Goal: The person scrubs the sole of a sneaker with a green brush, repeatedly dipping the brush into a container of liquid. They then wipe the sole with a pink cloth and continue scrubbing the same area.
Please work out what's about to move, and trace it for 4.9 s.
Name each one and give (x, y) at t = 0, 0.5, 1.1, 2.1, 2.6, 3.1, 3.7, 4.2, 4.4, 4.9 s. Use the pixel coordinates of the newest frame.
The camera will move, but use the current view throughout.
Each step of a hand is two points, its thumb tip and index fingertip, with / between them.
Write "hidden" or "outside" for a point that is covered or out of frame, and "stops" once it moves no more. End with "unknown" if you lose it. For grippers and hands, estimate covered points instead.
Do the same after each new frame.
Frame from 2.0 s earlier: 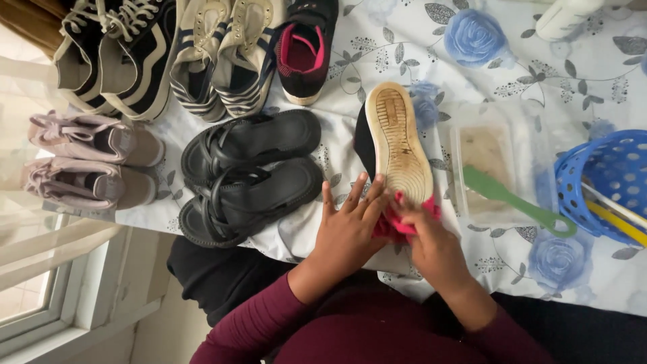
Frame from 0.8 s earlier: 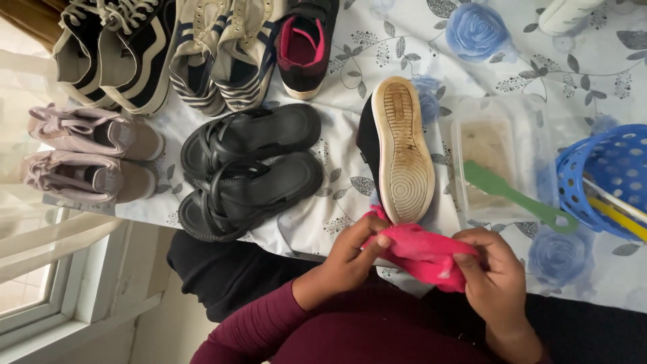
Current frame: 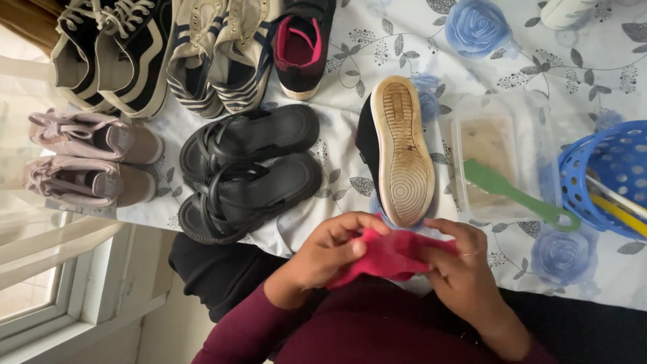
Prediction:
black sneaker with cream sole: (398, 150) (398, 150) (398, 150) (398, 146) (397, 148) (395, 148) (385, 139) stops
pink cloth: (392, 256) (410, 274) (450, 173) (401, 214) (414, 219) (405, 219) (426, 236) (434, 249) stops
left hand: (369, 248)/(387, 235) (371, 255)/(366, 261) (415, 166)/(418, 144) (443, 157)/(448, 121) (440, 154)/(439, 128) (439, 152)/(434, 134) (424, 136)/(417, 128) (411, 196)/(431, 170) (398, 214)/(436, 173) (375, 207)/(448, 159)
right hand: (423, 262)/(418, 255) (439, 302)/(452, 290) (441, 179)/(459, 156) (406, 219)/(401, 217) (407, 224)/(413, 221) (403, 225)/(402, 223) (425, 252)/(419, 248) (494, 228)/(481, 200) (522, 218)/(510, 185) (529, 210)/(514, 174)

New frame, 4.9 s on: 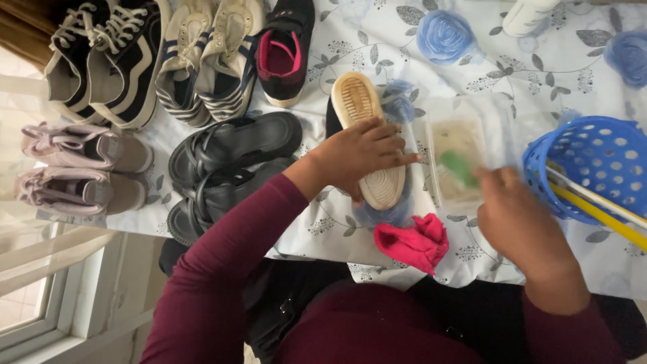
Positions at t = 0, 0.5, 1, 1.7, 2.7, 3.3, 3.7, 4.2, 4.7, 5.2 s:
black sneaker with cream sole: (366, 139) (369, 151) (376, 160) stops
green brush: (469, 174) (462, 185) (472, 183) (458, 178) (444, 177) (445, 177) (442, 180) (452, 185) (438, 180) (432, 170)
left hand: (356, 206)/(419, 157) (391, 222)/(420, 146) (420, 214)/(418, 146) (421, 210)/(421, 141) (421, 214)/(420, 143) (419, 212)/(420, 142) (419, 213)/(421, 141) (417, 214)/(421, 141) (417, 216)/(421, 140) (399, 221)/(413, 134)
right hand: (494, 202)/(480, 169) (482, 208)/(472, 182) (471, 223)/(477, 209) (465, 220)/(470, 227) (465, 209)/(468, 219) (463, 214)/(472, 208) (458, 218)/(465, 211) (463, 223)/(470, 219) (461, 213)/(463, 221) (449, 212)/(458, 204)

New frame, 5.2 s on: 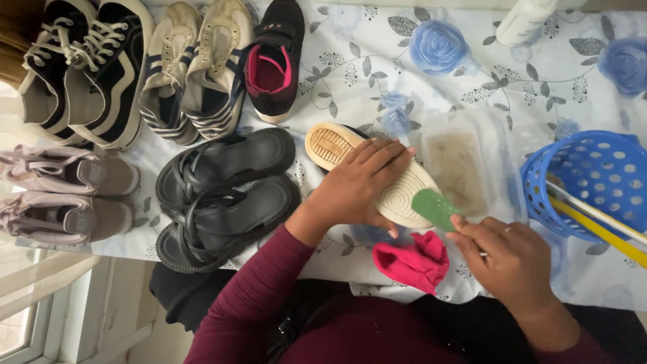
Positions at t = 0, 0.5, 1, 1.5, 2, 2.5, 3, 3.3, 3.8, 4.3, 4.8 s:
green brush: (443, 215) (435, 220) (449, 221) (458, 208) (430, 218) (428, 216) (428, 207) (420, 216) (446, 189) (446, 196) (418, 212)
right hand: (451, 231)/(460, 223) (451, 232)/(456, 226) (459, 239)/(466, 227) (501, 232)/(461, 207) (503, 245)/(437, 221) (483, 240)/(435, 214) (474, 246)/(432, 207) (460, 247)/(428, 214) (482, 243)/(445, 198) (481, 248)/(443, 205) (456, 249)/(421, 214)

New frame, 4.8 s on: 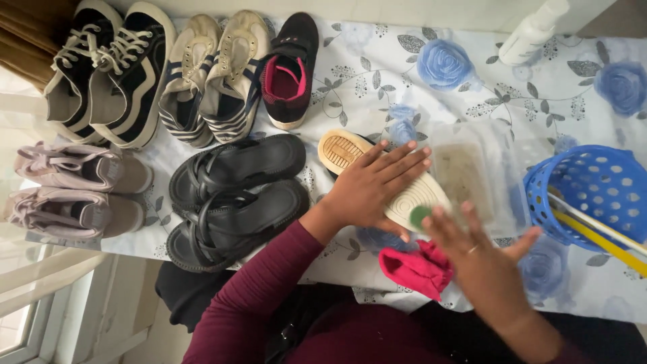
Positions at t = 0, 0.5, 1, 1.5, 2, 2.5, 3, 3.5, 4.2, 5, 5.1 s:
green brush: (423, 218) (424, 224) (420, 231) (438, 231) (420, 226) (441, 226) (415, 213) (460, 226) (447, 231) (455, 210) (456, 221)
right hand: (459, 256)/(427, 220) (461, 254)/(427, 227) (481, 243)/(422, 235) (510, 246)/(445, 236) (483, 239)/(420, 230) (522, 240)/(447, 232) (481, 227)/(418, 217) (573, 258)/(471, 223) (521, 267)/(455, 232) (506, 248)/(459, 212) (518, 259)/(464, 224)

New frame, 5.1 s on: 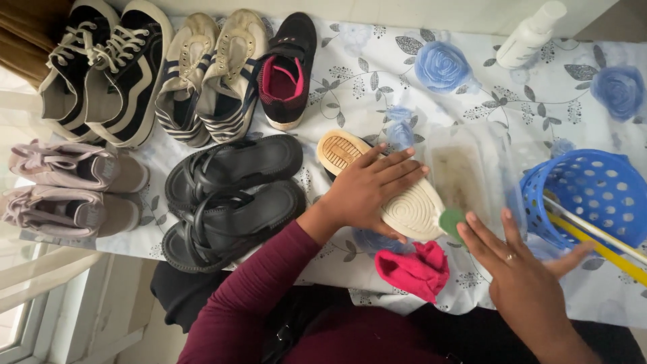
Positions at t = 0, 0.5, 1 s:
green brush: (453, 223) (448, 212) (455, 238)
right hand: (514, 262)/(461, 226) (501, 248)/(455, 214) (546, 276)/(466, 235)

